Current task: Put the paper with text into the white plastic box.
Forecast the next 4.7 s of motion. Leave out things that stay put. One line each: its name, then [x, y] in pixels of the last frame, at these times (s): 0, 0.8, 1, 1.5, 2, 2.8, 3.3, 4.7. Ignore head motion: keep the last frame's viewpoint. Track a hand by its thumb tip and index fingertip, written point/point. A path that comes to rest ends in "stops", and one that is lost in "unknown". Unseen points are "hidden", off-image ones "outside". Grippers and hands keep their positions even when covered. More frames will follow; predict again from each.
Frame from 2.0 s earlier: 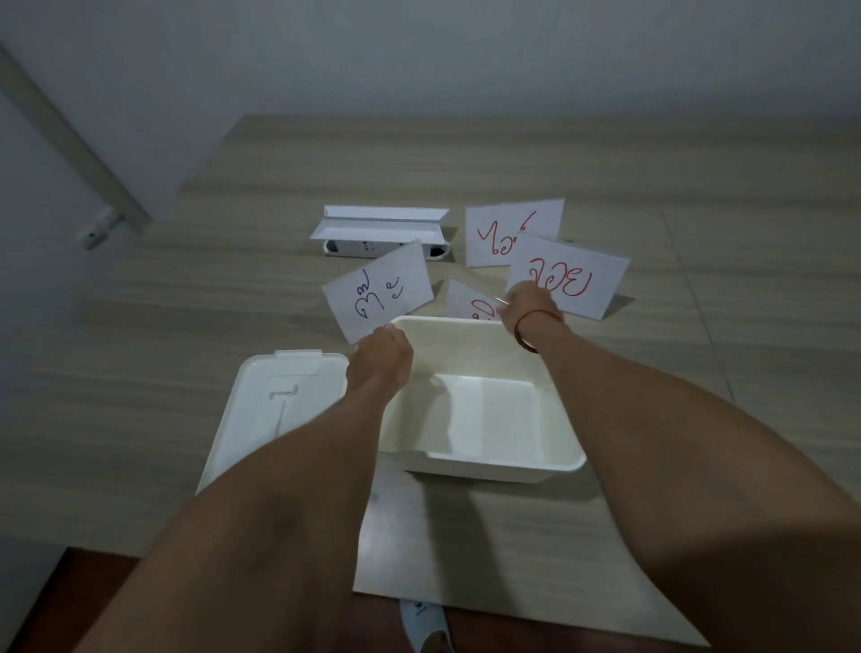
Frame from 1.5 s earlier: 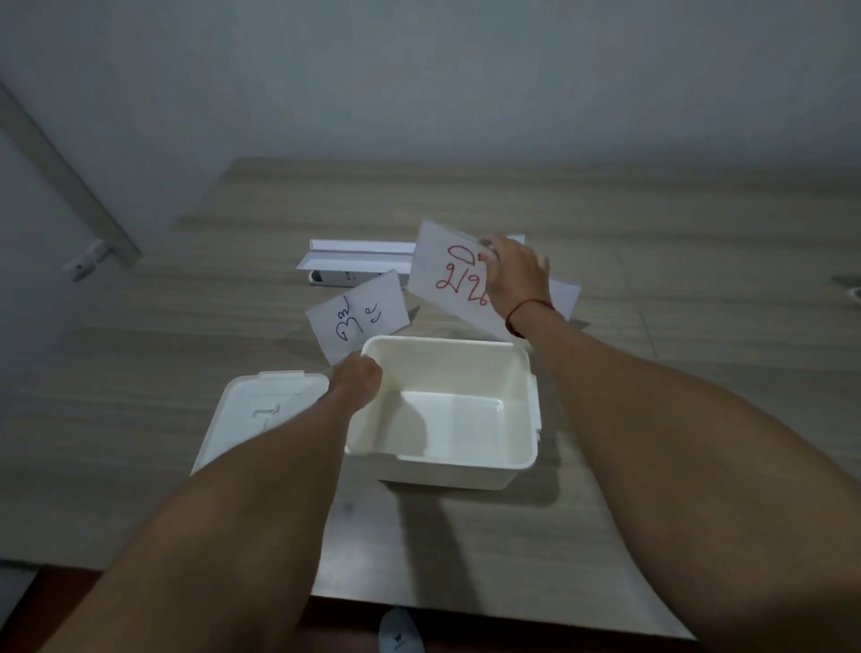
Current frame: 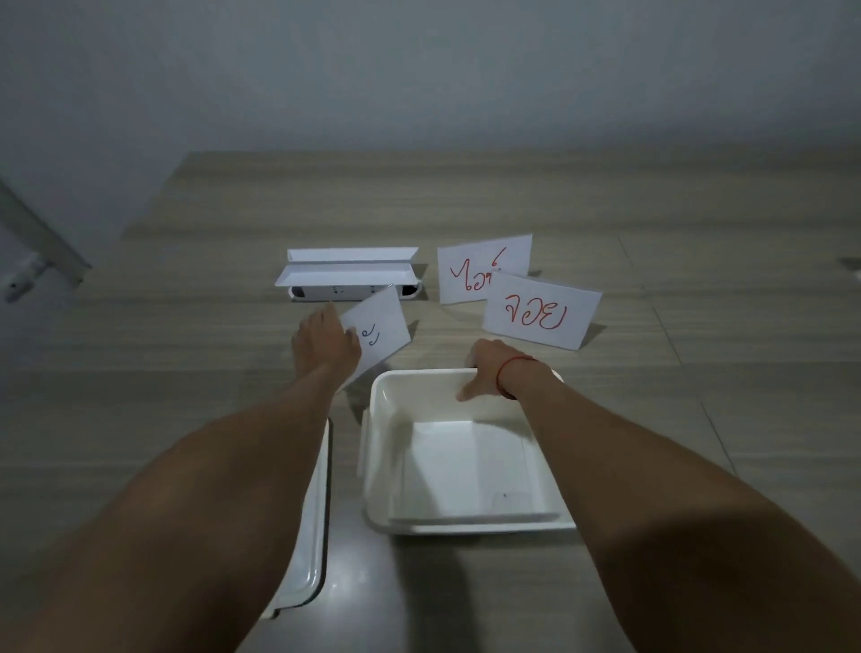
white plastic box: [467, 451] [476, 461] [479, 471] [482, 475] [479, 443] [456, 358] [457, 360] [453, 331]
paper card with blue text: [366, 335] [386, 284] [432, 318] [460, 438] [441, 417] [441, 417] [441, 417] hidden
paper card with red text จอย: [541, 311] [541, 311] [541, 311] [541, 311] [541, 311] [527, 301] [533, 266] [455, 380]
left hand: [348, 325]/[332, 319] [357, 249]/[350, 265] [429, 288]/[412, 300] [474, 462]/[452, 488] [377, 385]/[364, 399] [369, 321]/[356, 342] [361, 318]/[355, 337] [373, 292]/[367, 317]
right hand: [454, 400]/[477, 377] [544, 398]/[545, 363] [573, 425]/[564, 404] [578, 430]/[577, 405] [566, 384]/[562, 370] [542, 297]/[551, 276] [563, 255]/[554, 240] [477, 250]/[474, 237]

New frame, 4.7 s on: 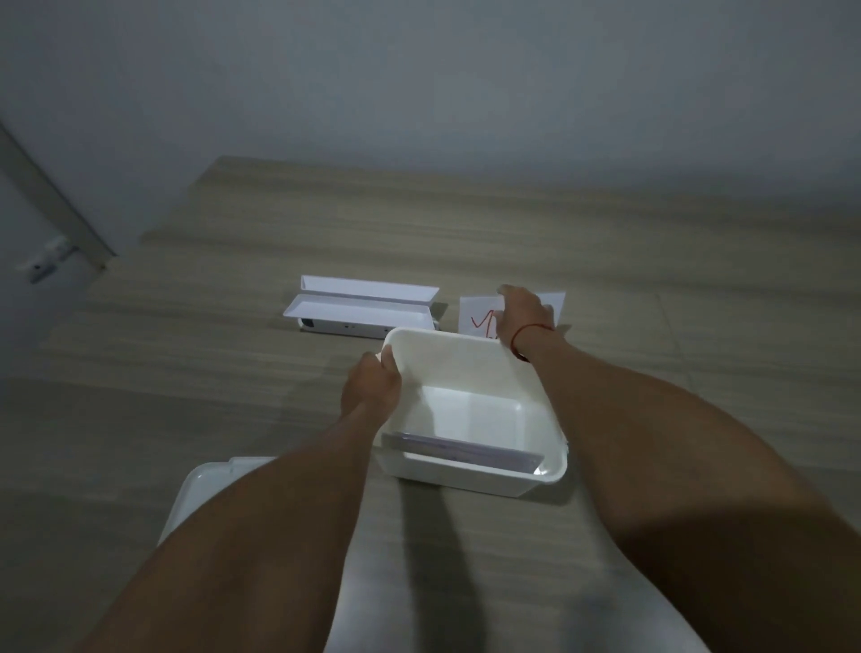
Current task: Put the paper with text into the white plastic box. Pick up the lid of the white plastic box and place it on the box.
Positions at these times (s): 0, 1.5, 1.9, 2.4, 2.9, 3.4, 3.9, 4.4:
white plastic box: [468, 411] [471, 426] [468, 417] [464, 480] stops
white plastic lid with handle: [209, 485] [209, 485] [209, 485] [209, 485] [209, 485] [261, 540] [232, 524] [265, 275]
paper card with red text ไอซ์: [500, 318] [486, 375] [467, 427] [453, 445] stops
left hand: [385, 345]/[375, 367] [377, 354]/[376, 371] [377, 355]/[381, 377] [330, 357]/[328, 383] [89, 533]/[73, 556] [161, 628]/outside [110, 633]/outside outside
right hand: [504, 308]/[502, 291] [478, 324]/[469, 327] [447, 430]/[449, 424] [404, 373]/[428, 361] [208, 451]/[237, 411] [221, 513]/[263, 465] [228, 479]/[278, 462] [378, 171]/[346, 242]

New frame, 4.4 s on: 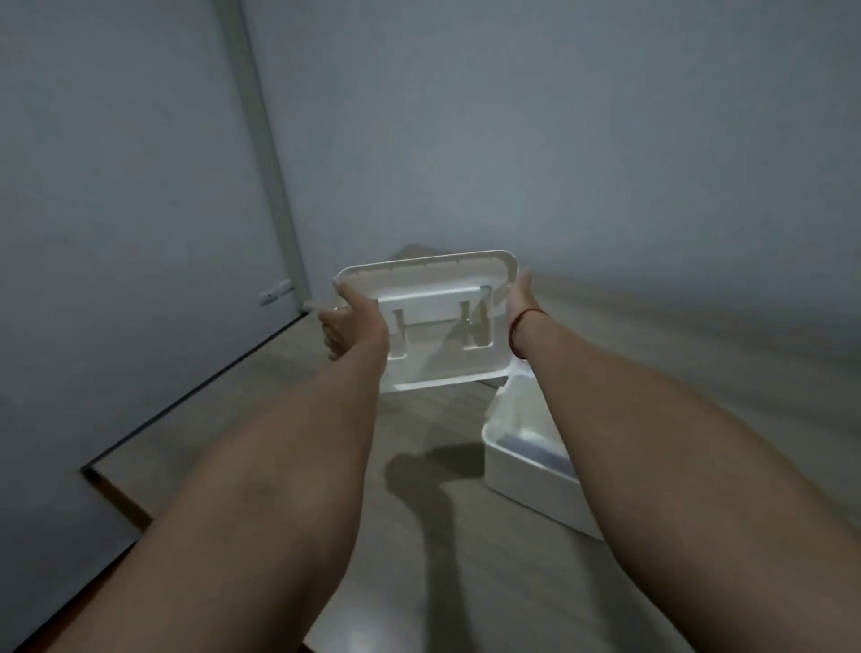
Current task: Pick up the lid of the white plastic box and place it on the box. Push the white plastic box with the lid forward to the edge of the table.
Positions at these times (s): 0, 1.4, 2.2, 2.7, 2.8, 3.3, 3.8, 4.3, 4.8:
white plastic box: [541, 455] [541, 455] [541, 455] [541, 455] [541, 455] [541, 455] [541, 455] [541, 455] [547, 489]
white plastic lid with handle: [430, 320] [564, 419] [558, 435] stops
left hand: [329, 283]/[332, 314] [499, 383]/[482, 392] [497, 401]/[481, 411] [497, 401]/[476, 413] [498, 402]/[471, 413] [503, 402]/[477, 408] [494, 397]/[490, 395] [513, 382]/[487, 400] [531, 425]/[485, 397]
right hand: [529, 263]/[497, 301] [644, 420]/[652, 430] [634, 439]/[643, 446] [630, 437]/[639, 471] [631, 437]/[636, 470] [630, 436]/[648, 472] [634, 440]/[650, 465] [628, 420]/[640, 451] [600, 440]/[654, 452]

